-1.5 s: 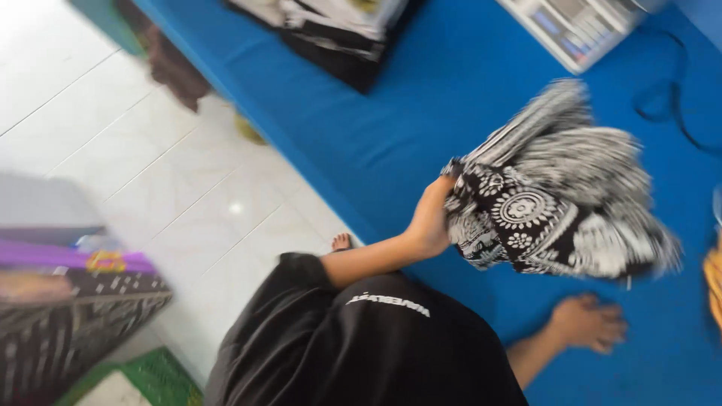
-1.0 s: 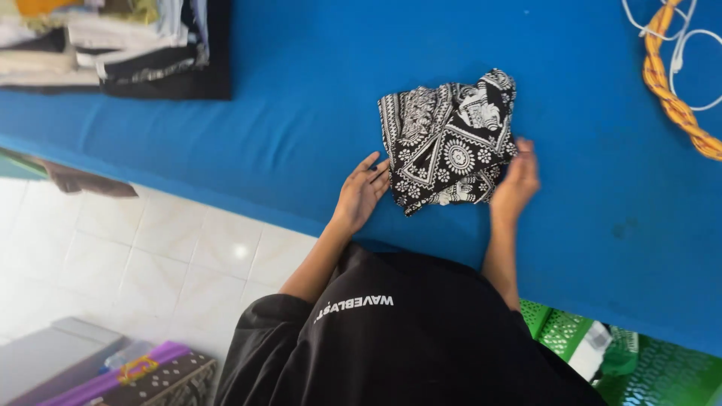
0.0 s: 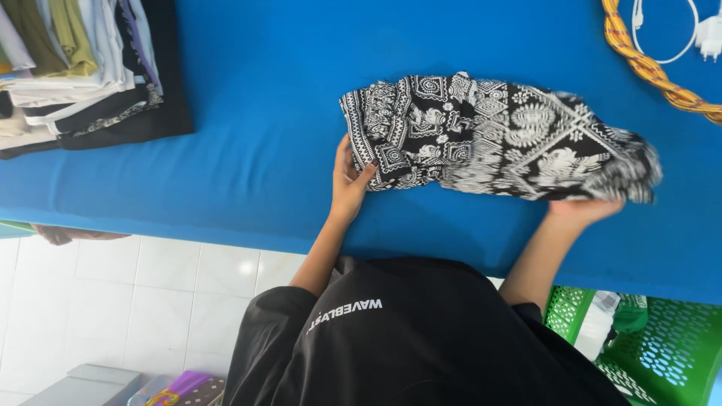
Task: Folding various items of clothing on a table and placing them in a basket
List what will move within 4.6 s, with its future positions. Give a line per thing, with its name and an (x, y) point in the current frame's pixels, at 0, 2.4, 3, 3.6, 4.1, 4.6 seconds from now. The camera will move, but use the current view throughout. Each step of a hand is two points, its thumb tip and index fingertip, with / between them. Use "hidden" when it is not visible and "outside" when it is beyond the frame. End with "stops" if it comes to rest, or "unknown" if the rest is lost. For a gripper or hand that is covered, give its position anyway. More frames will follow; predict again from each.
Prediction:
black and white elephant-print garment: (491, 138) (403, 136) (441, 146) (442, 144) (437, 148) (437, 149)
left hand: (371, 165)/(348, 132) (69, 191)/(78, 190) (388, 195)/(391, 183) (397, 181)/(423, 181) (333, 162)/(354, 165) (238, 160)/(246, 134)
right hand: (594, 171)/(586, 149) outside (625, 192)/(620, 162) (638, 213)/(627, 196) (688, 224)/(685, 215) outside

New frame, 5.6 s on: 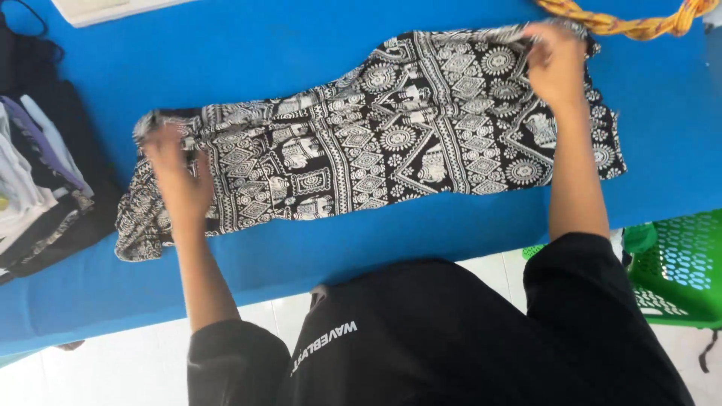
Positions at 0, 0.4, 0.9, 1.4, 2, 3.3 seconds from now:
black and white elephant-print garment: (367, 141) (358, 132) (346, 135) stops
left hand: (196, 154)/(185, 127) (246, 156)/(248, 141) (401, 148)/(405, 97) (405, 157)/(423, 139) (429, 173)/(430, 166) (424, 173)/(452, 164)
right hand: (539, 52)/(521, 38) (511, 99)/(503, 87) (495, 122)/(481, 117) (520, 158)/(507, 142) (503, 180)/(500, 175) (461, 170)/(452, 170)

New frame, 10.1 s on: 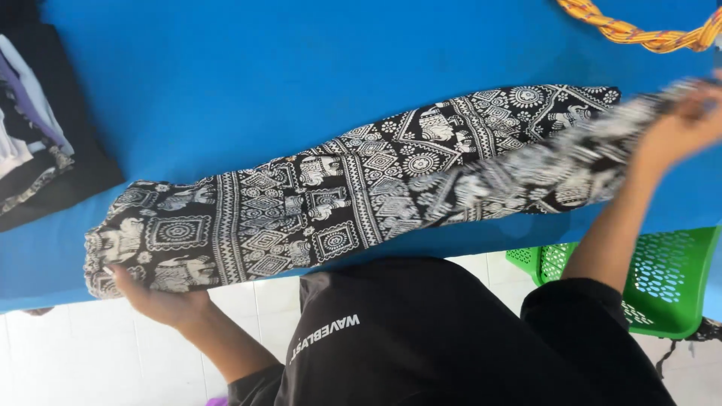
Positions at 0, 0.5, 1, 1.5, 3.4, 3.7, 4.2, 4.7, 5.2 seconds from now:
black and white elephant-print garment: (361, 194) (368, 167) (372, 153) (373, 147) (391, 134) (381, 156) (360, 177) stops
left hand: (115, 268)/(115, 234) (125, 275)/(118, 249) (131, 261)/(121, 236) (135, 248)/(135, 228) (45, 209)/(51, 164) (59, 273)/(58, 229) (36, 309)/(48, 298) (69, 286)/outside (163, 191)/(153, 161)
right hand: (692, 99)/(689, 94) (600, 45)/outside (643, 29)/outside (616, 52)/(628, 22) unknown

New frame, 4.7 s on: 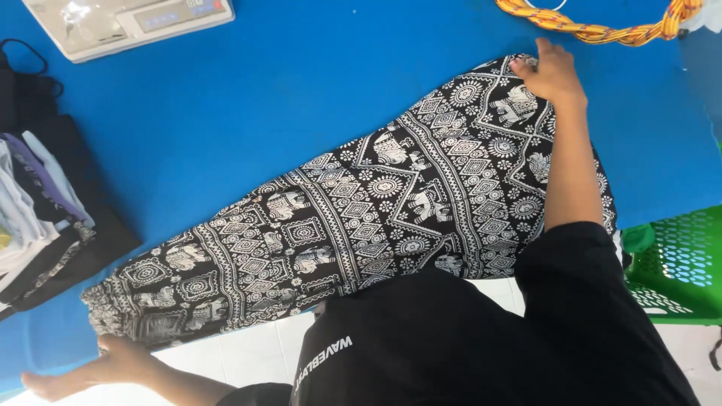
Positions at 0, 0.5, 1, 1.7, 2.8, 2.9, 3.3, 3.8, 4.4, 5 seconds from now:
black and white elephant-print garment: (367, 214) (363, 213) (359, 206) (359, 182) (379, 158) (380, 159) (387, 154) (396, 155) (395, 162) (410, 159)
left hand: (94, 340)/(30, 365) (180, 243)/(171, 217) (195, 243)/(188, 226) (147, 206)/(161, 166) (194, 260)/(229, 259) (204, 258)/(239, 248) (191, 247)/(204, 245) (147, 256)/(149, 231) (151, 292)/(137, 284) (141, 251)/(136, 253)
right hand: (514, 62)/(536, 43) (527, 86)/(530, 61) (548, 51)/(545, 42) outside (575, 188)/(600, 205) (571, 192)/(592, 212) (618, 189)/(619, 192) (667, 182)/(668, 187) (650, 187)/(658, 172) (412, 221)/(407, 209)

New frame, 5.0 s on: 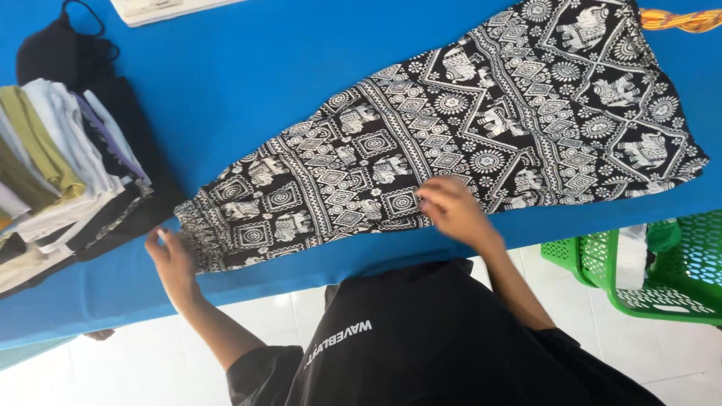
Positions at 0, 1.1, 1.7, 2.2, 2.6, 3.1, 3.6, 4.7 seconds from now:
black and white elephant-print garment: (429, 141) (429, 131) (406, 135) (406, 135) (405, 117) (408, 125) (418, 129) (414, 162)
left hand: (166, 229)/(162, 230) (211, 242)/(172, 232) (318, 189)/(306, 161) (191, 258)/(163, 269) (182, 265)/(165, 254) (237, 252)/(214, 235) (223, 261)/(175, 250) (142, 269)/(124, 266)
right hand: (426, 204)/(421, 192) (381, 234)/(380, 235) (444, 126)/(442, 97) (663, 121)/(706, 114) (645, 137)/(695, 135) (634, 154)/(669, 144) (655, 155)/(694, 125) (679, 90)/(709, 50)

